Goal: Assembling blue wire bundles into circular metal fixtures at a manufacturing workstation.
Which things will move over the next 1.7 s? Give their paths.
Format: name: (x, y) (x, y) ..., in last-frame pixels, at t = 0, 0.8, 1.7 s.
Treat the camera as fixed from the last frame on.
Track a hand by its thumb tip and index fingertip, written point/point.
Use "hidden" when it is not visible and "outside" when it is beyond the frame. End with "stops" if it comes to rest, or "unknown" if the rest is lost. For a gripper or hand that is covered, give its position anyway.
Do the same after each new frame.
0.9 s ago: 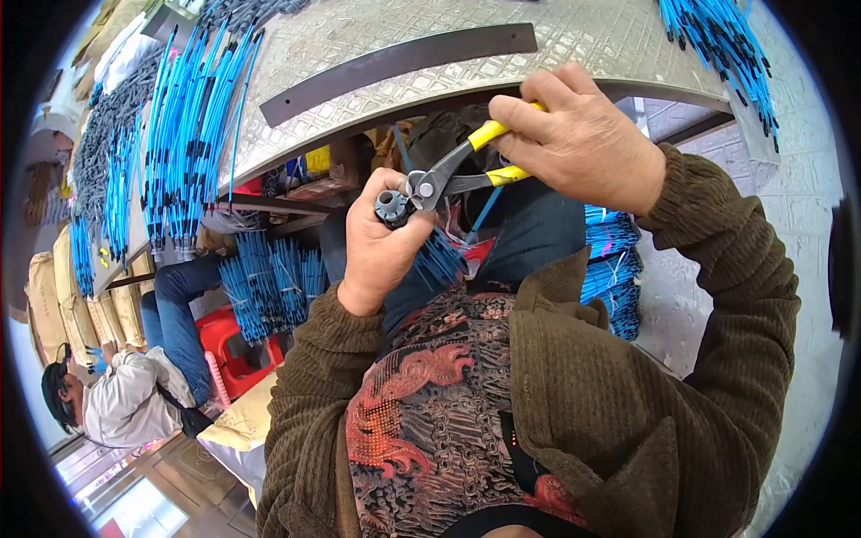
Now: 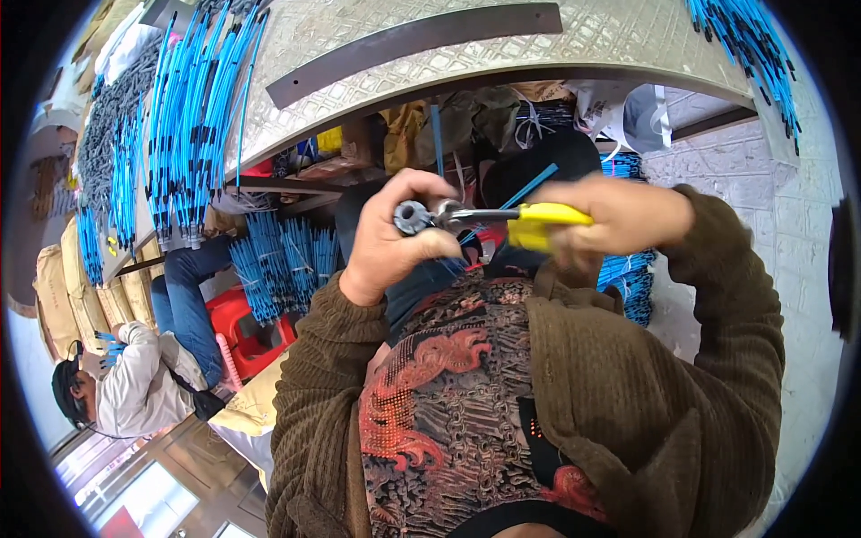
yellow-handled pliers: (511, 219) (507, 240) (516, 239)
left hand: (465, 245)/(447, 203) (453, 237)/(445, 204) (471, 263)/(473, 218)
right hand: (550, 263)/(523, 219) (556, 284)/(521, 266) (555, 245)/(557, 267)

